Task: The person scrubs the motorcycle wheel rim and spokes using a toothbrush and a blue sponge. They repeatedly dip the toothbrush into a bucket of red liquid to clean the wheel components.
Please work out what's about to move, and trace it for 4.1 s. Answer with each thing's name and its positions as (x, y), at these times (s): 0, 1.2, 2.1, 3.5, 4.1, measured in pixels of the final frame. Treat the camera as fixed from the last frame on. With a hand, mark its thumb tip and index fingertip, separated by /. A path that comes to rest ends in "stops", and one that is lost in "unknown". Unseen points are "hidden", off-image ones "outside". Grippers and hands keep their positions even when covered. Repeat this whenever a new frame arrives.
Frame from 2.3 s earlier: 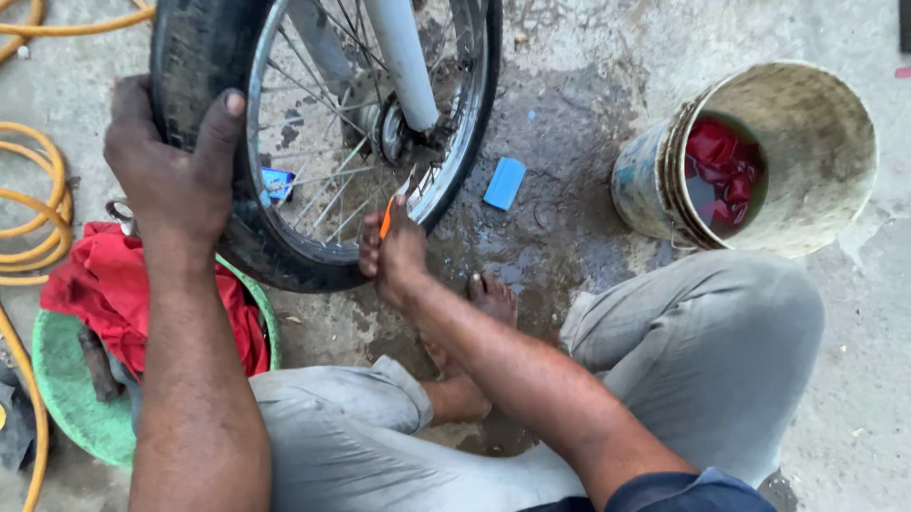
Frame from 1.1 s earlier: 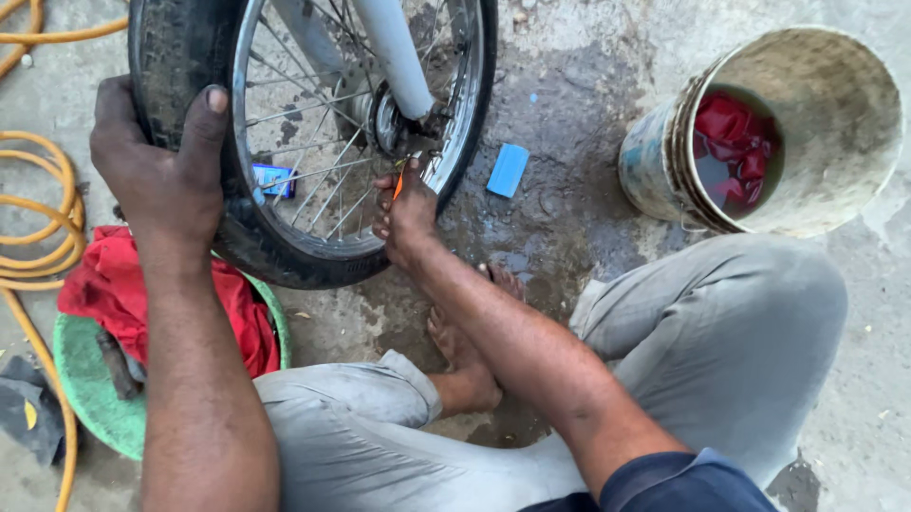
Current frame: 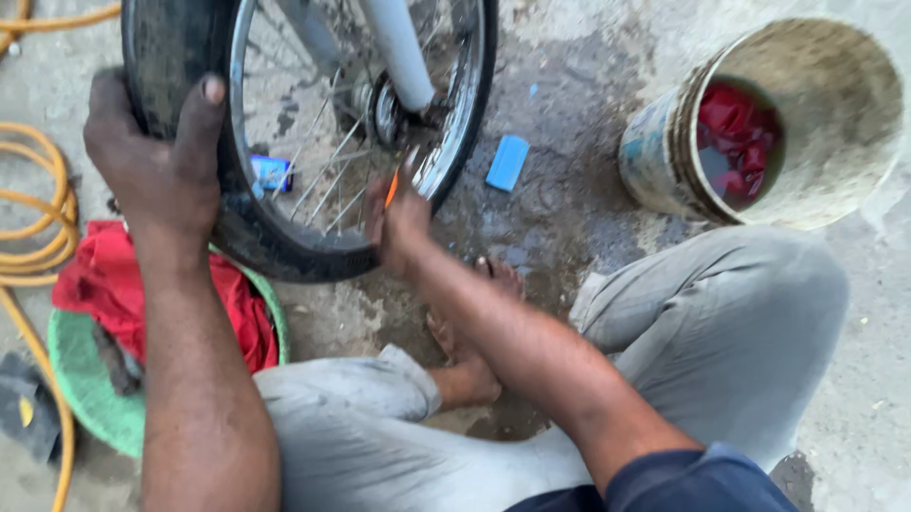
orange and white toothbrush: (394, 185) (383, 209) (405, 181) (406, 186) hidden
spoked motorcycle wheel: (319, 94) (315, 87) (315, 112) (317, 102) (302, 105)
left hand: (213, 83)/(167, 88) (232, 119)/(125, 79) (237, 147)/(144, 98) (224, 126)/(94, 44) (208, 93)/(129, 34)
right hand: (401, 175)/(371, 200) (399, 169)/(373, 205) (412, 166)/(386, 200) (416, 171)/(392, 204) (401, 203)/(403, 234)

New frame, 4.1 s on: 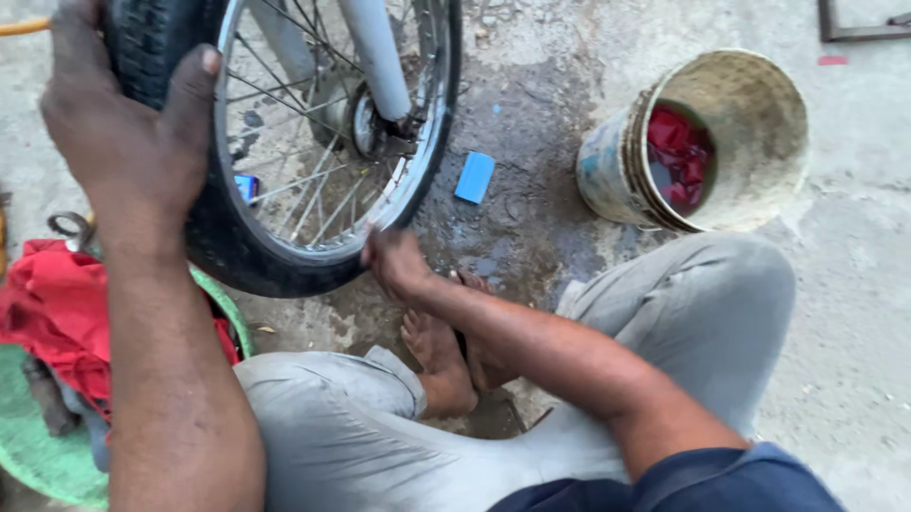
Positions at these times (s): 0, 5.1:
spoked motorcycle wheel: (296, 108) (237, 134)
left hand: (201, 91)/(125, 28) (187, 103)/(142, 106)
right hand: (375, 211)/(375, 242) (289, 39)/(294, 47)

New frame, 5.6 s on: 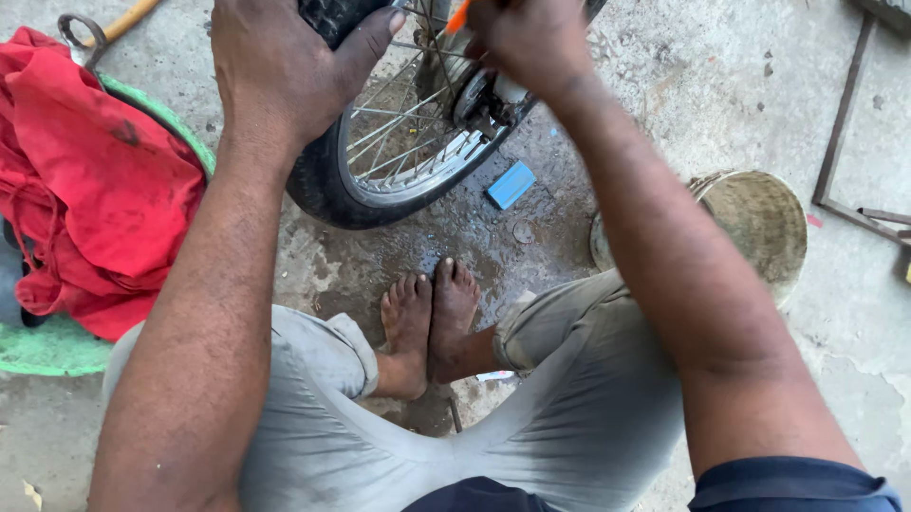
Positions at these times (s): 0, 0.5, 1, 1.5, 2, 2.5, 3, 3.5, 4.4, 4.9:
orange and white toothbrush: (460, 17) (462, 24) (449, 36) outside (466, 2) (459, 12) (455, 12) (472, 1) (458, 47) outside
spoked motorcycle wheel: (424, 74) (439, 68) (448, 62) (453, 57) (437, 67) (436, 66) (437, 67) (437, 71) (450, 77) (427, 70)
left hand: (386, 28)/outside (388, 25)/outside (403, 24)/outside (402, 21)/outside (391, 22)/outside (392, 26)/outside (388, 25)/outside (389, 30)/outside (383, 72)/outside (379, 38)/outside
right hand: (462, 4)/(462, 12) (470, 10)/(472, 4) (471, 10)/(483, 2) outside outside (463, 15)/(454, 0) (465, 10)/(455, 6) outside (479, 14)/(466, 5) outside

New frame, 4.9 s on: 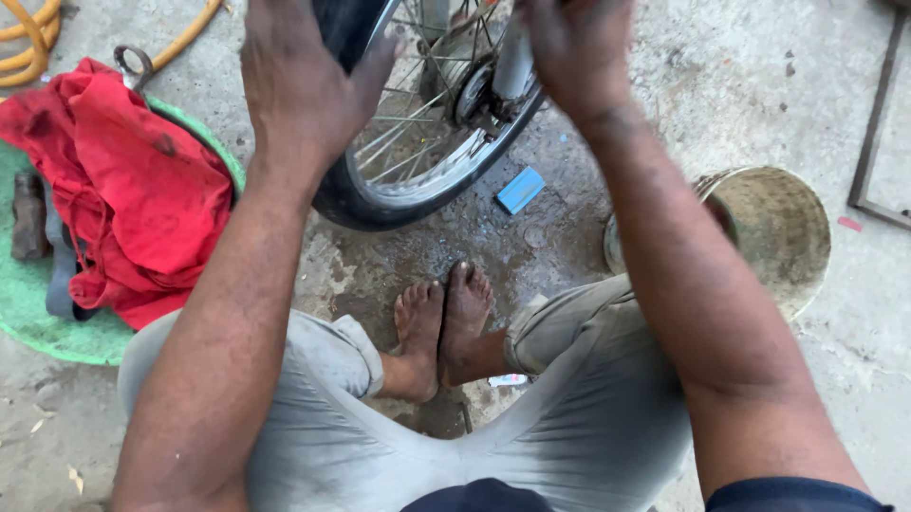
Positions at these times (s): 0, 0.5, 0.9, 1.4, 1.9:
orange and white toothbrush: (491, 3) (481, 16) (456, 30) (464, 22) hidden
spoked motorcycle wheel: (430, 74) (443, 74) stops
left hand: (386, 48)/outside (381, 52)/outside (380, 54)/outside (378, 60)/outside (377, 67)/outside
right hand: outside (490, 16)/(473, 16) (479, 21)/(470, 25) (485, 16)/(475, 15) unknown

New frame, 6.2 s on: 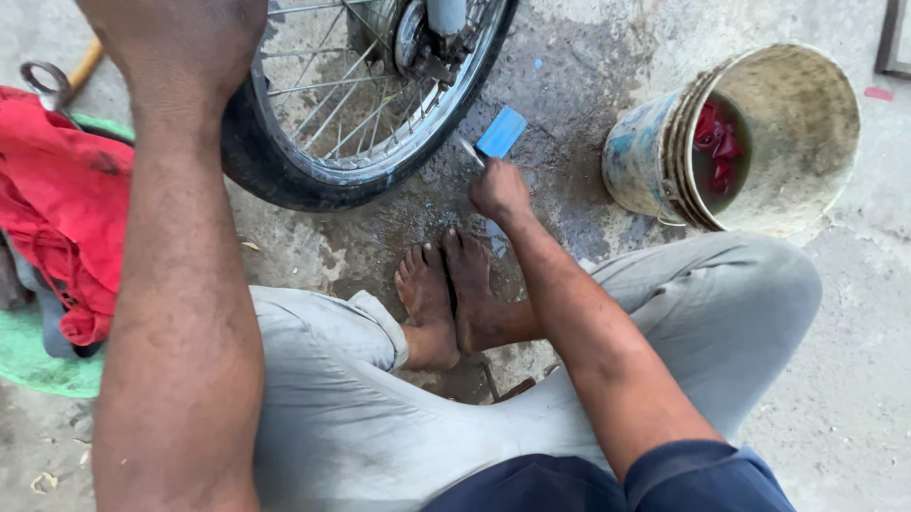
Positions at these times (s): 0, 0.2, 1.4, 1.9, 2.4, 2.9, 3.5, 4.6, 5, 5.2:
orange and white toothbrush: (474, 155) (460, 151) (394, 83) (391, 107) (393, 90) (391, 106) (381, 133) (381, 62) (386, 52) (418, 59)
right hand: (480, 173)/(490, 172) (469, 178)/(471, 169) (403, 113)/(396, 120) (403, 117)/(392, 129) (401, 133)/(390, 140) (393, 129)/(378, 144) (376, 169)/(379, 177) (355, 105)/(367, 135) (368, 102)/(386, 126) (397, 105)/(405, 122)

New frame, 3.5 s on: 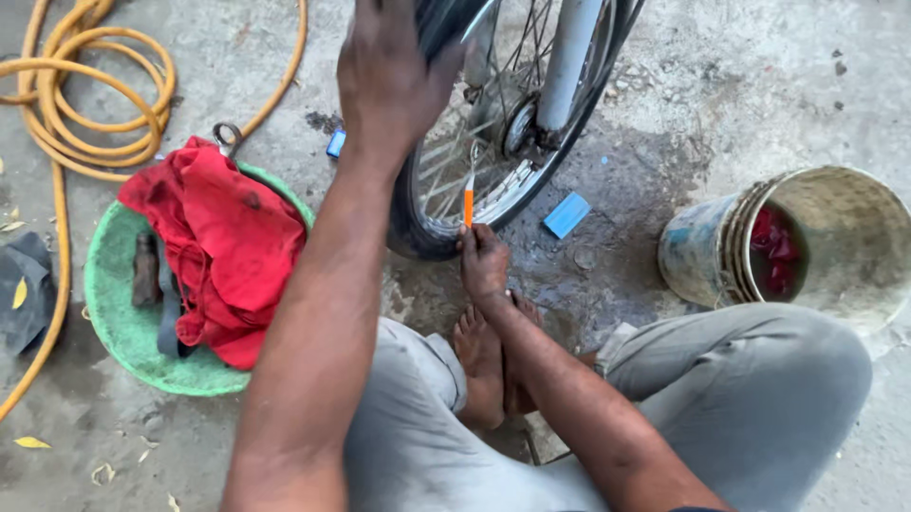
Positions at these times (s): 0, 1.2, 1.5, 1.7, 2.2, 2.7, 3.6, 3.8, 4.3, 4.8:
orange and white toothbrush: (468, 201) (494, 150) (495, 143) (516, 153) (470, 196) (467, 233) (487, 160) (480, 190) (500, 153) (485, 189)
spoked motorcycle wheel: (505, 102) (526, 94) (529, 93) (544, 99) (534, 99) (507, 99) (515, 90) (510, 92) (513, 86) (507, 84)
left hand: (465, 46)/outside (475, 64)/outside (476, 61)/outside (501, 62)/outside (470, 104)/outside (472, 32)/outside (477, 56)/outside stops
right hand: (457, 227)/(456, 235) (466, 175)/(467, 200) (471, 175)/(479, 196) (490, 182)/(492, 196) (464, 205)/(465, 220) (464, 252)/(469, 254) (473, 192)/(477, 206) (471, 193)/(480, 209) (475, 185)/(478, 204) (470, 192)/(475, 211)

